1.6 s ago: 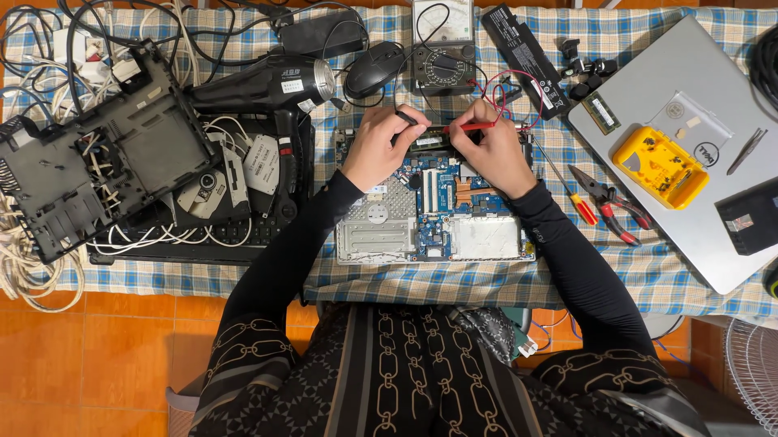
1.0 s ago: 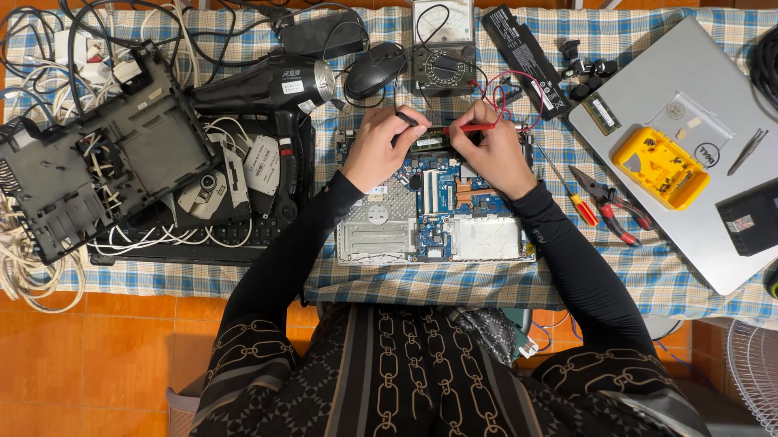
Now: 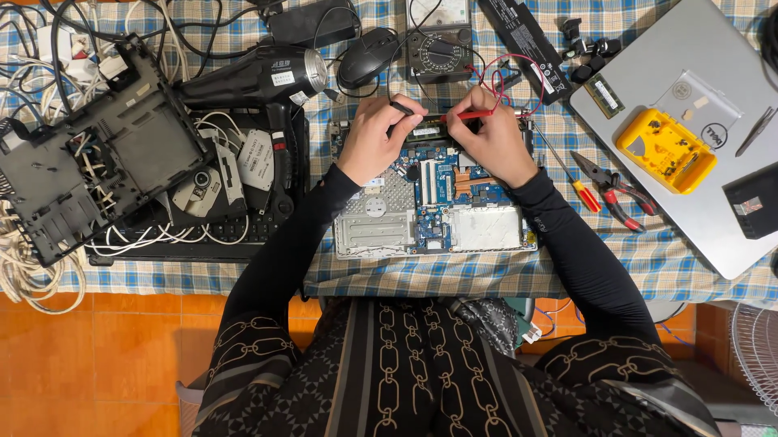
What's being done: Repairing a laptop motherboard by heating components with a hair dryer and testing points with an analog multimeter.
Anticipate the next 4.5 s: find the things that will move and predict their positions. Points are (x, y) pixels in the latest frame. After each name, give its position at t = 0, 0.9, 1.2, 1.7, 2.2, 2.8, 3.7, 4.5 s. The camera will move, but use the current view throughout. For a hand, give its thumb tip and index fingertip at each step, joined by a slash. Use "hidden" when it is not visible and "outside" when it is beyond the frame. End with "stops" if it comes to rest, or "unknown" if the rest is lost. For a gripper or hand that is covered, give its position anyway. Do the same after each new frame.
red multimeter probe: (469, 115) (470, 116) (468, 116) (468, 116) (469, 116) (473, 114) (536, 89) (493, 269)
black multimeter probe: (404, 109) (405, 109) (404, 109) (404, 109) (404, 108) (406, 111) (387, 83) (408, 246)
left hand: (419, 116)/(420, 113) (420, 118)/(421, 115) (421, 119)/(420, 117) (421, 118)/(420, 116) (421, 118)/(420, 116) (421, 118)/(422, 115) (405, 102)/(404, 60) (418, 268)/(422, 240)
right hand: (449, 118)/(460, 116) (449, 120)/(462, 119) (449, 121)/(459, 118) (450, 121)/(460, 119) (450, 120)/(461, 118) (453, 117)/(462, 115) (510, 89)/(520, 81) (496, 274)/(472, 263)

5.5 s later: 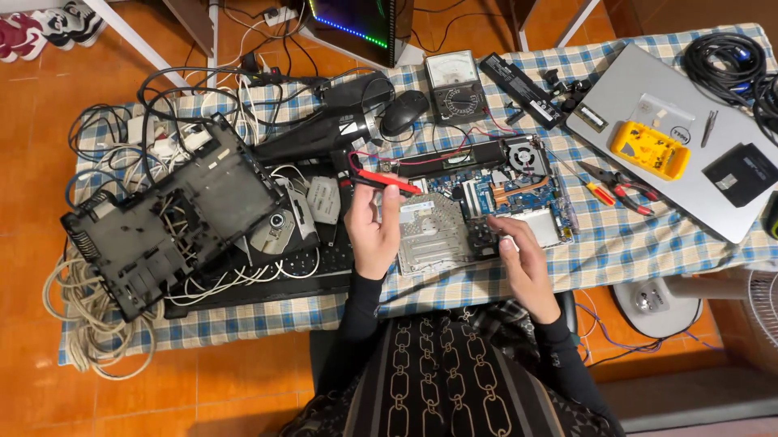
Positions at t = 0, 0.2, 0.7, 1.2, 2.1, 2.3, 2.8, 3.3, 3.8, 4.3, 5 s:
red multimeter probe: (388, 181) (395, 192) (419, 206) (422, 207) (423, 213) (411, 206) (377, 193) (383, 195) (389, 193) (388, 193) (366, 194)
black multimeter probe: (371, 185) (380, 193) (403, 205) (407, 207) (411, 213) (397, 209) (361, 204) (367, 204) (374, 198) (370, 195) (347, 199)
green RAM module: (457, 158) (457, 158) (457, 158) (457, 158) (457, 158) (457, 158) (457, 158) (465, 143) (474, 126) (486, 112) (523, 95)
left hand: (392, 188)/(394, 178) (401, 199)/(402, 188) (420, 213)/(419, 200) (425, 219)/(423, 198) (431, 218)/(429, 205) (417, 211)/(417, 198) (387, 193)/(381, 183) (391, 197)/(388, 187) (395, 194)/(393, 185) (391, 196)/(394, 183) (370, 196)/(370, 182)
right hand: (502, 239)/(492, 218) (491, 236)/(481, 220) (450, 236)/(448, 211) (439, 226)/(438, 211) (435, 233)/(438, 220) (442, 231)/(443, 212) (475, 151)/(476, 140) (462, 146)/(470, 134) (468, 136)/(480, 131) (497, 114)/(497, 112) (533, 101)/(538, 83)

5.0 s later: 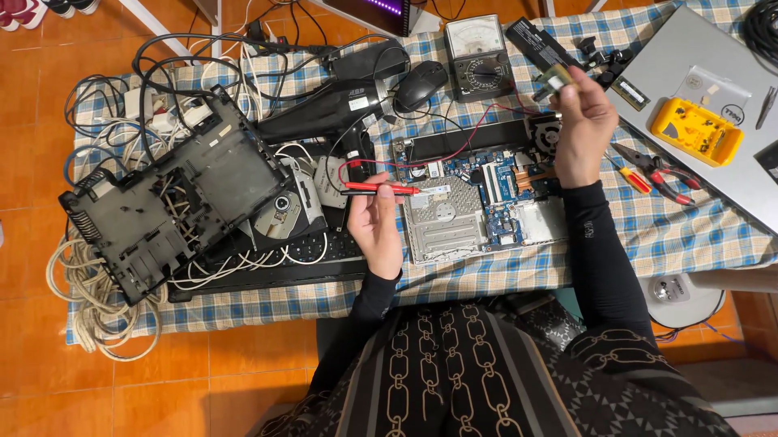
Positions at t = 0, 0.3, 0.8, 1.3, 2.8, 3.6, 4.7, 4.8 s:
red multimeter probe: (382, 188) (380, 185) (382, 185) (379, 180) (386, 182) (387, 176) (488, 142) (504, 136)
black multimeter probe: (361, 193) (361, 191) (362, 190) (358, 186) (367, 186) (365, 180) (478, 137) (494, 132)
green RAM module: (556, 80) (699, 144) hidden hidden (526, 179) (595, 150) (636, 87) (639, 82)
left hand: (386, 191)/(386, 175) (386, 188)/(385, 173) (387, 186)/(387, 173) (384, 182)/(382, 168) (392, 184)/(392, 170) (393, 178)/(393, 164) (497, 150)/(497, 136) (511, 143)/(511, 130)
right hand: (566, 87)/(573, 66) (673, 154)/(679, 158) outside (718, 374)/(721, 365) (524, 194)/(543, 163) (584, 164)/(609, 142) (605, 89)/(603, 84) (559, 125)/(555, 114)

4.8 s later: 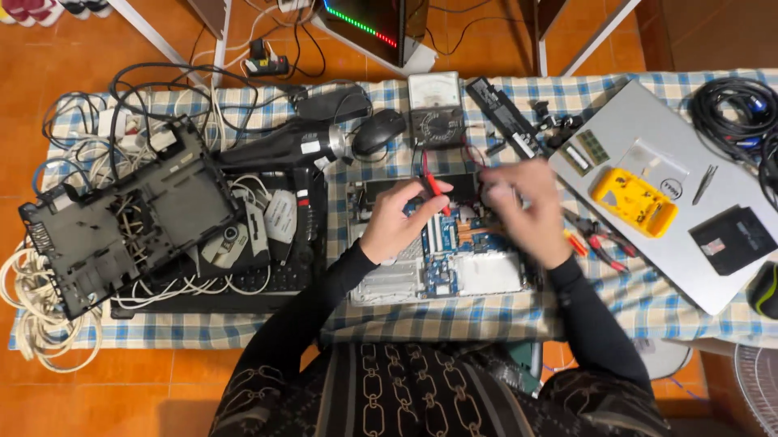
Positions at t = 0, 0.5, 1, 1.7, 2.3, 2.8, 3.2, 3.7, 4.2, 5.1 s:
red multimeter probe: (438, 194) (448, 205) (461, 196) (489, 196) (498, 199) (499, 197) (499, 197) (498, 197) (501, 196) (506, 194)
black multimeter probe: (428, 189) (439, 203) (444, 201) (432, 192) (423, 184) stops
left hand: (443, 202)/(446, 188) (455, 218)/(458, 204) (452, 216)/(456, 188) (445, 210)/(450, 184) (438, 201)/(441, 174) stops
right hand: (492, 190)/(490, 178) (454, 230)/(460, 215) (462, 226)/(460, 205) (474, 211)/(476, 201) (482, 201)/(486, 196) (482, 199)/(481, 194) (482, 199)/(482, 194) (481, 199)/(481, 194) (483, 200)/(484, 191) (488, 197)/(487, 190)

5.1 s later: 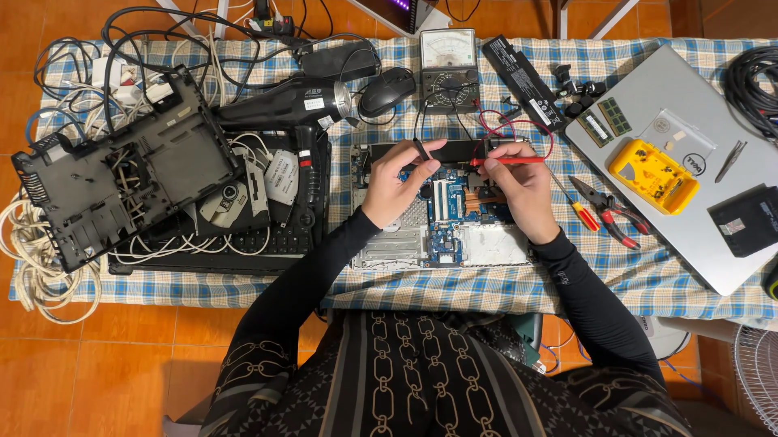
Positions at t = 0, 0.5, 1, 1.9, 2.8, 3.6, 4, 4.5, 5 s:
red multimeter probe: (509, 160) (509, 161) (508, 161) (507, 161) (509, 202) (472, 227) (461, 235) stops
black multimeter probe: (423, 151) (424, 151) (425, 152) (425, 152) (436, 154) (447, 155) stops
left hand: (438, 165)/(442, 141) (438, 165)/(442, 141) (439, 165)/(442, 142) (439, 166)/(444, 143) (451, 174)/(451, 154) (460, 178)/(458, 157) (454, 179)/(454, 161) stops
right hand: (491, 164)/(490, 156) (491, 163)/(491, 156) (490, 164)/(491, 156) (489, 164)/(489, 157) (495, 204)/(499, 199) (461, 227)/(460, 208) (450, 237)/(448, 214) stops

